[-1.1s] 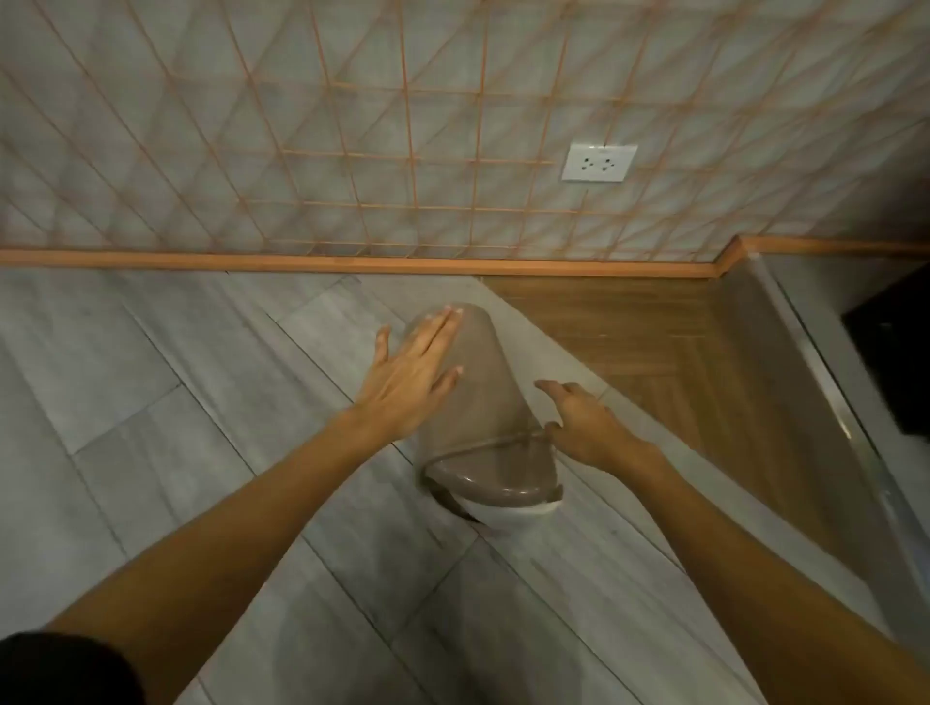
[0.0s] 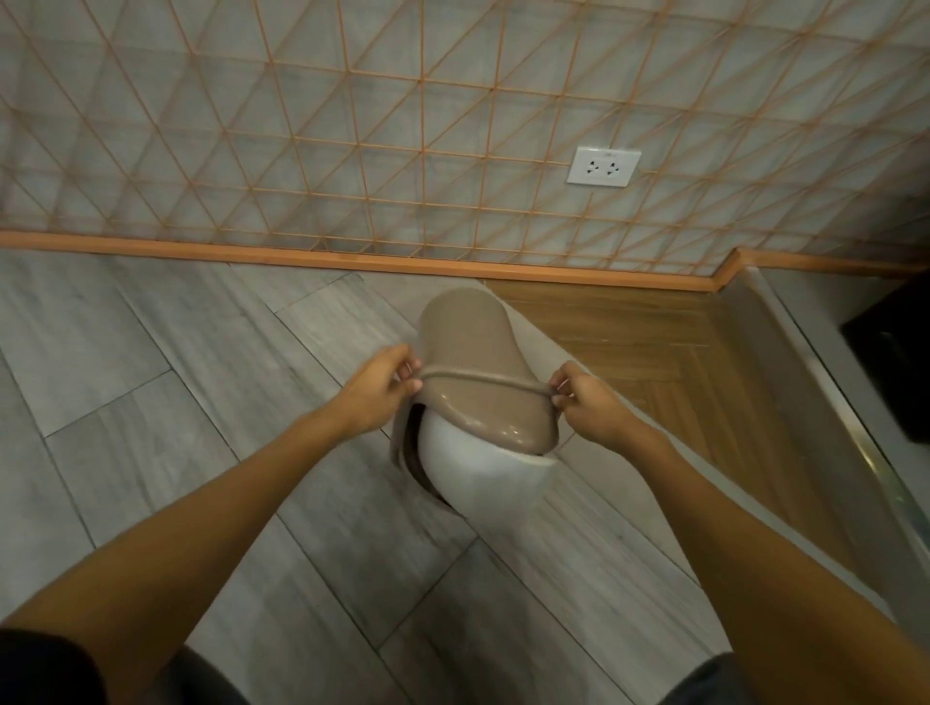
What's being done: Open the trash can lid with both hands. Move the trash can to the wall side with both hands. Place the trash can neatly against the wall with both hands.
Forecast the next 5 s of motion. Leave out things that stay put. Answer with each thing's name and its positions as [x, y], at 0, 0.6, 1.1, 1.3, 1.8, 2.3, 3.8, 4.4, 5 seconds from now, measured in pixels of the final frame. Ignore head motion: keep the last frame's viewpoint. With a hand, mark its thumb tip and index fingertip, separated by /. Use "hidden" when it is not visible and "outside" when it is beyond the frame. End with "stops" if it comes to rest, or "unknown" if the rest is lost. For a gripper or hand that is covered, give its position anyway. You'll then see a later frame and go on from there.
brown trash can with white swing lid: [474, 404] [468, 381] [464, 354] [461, 353] [482, 357] [477, 351] [473, 264] [471, 258] [469, 252]
left hand: [416, 381]/[415, 375] [400, 316]/[399, 314] [381, 291]/[375, 308] [397, 277]/[384, 300] [414, 273]/[427, 291] [410, 298]/[415, 297] [458, 259]/[435, 233] [461, 245]/[432, 220] [472, 238]/[415, 207]
right hand: [561, 396]/[552, 390] [568, 380]/[558, 363] [545, 372]/[548, 361] [542, 386]/[543, 374] [551, 391]/[558, 368] [546, 378]/[561, 369] [505, 267]/[524, 235] [504, 249]/[520, 234] [501, 240]/[524, 232]

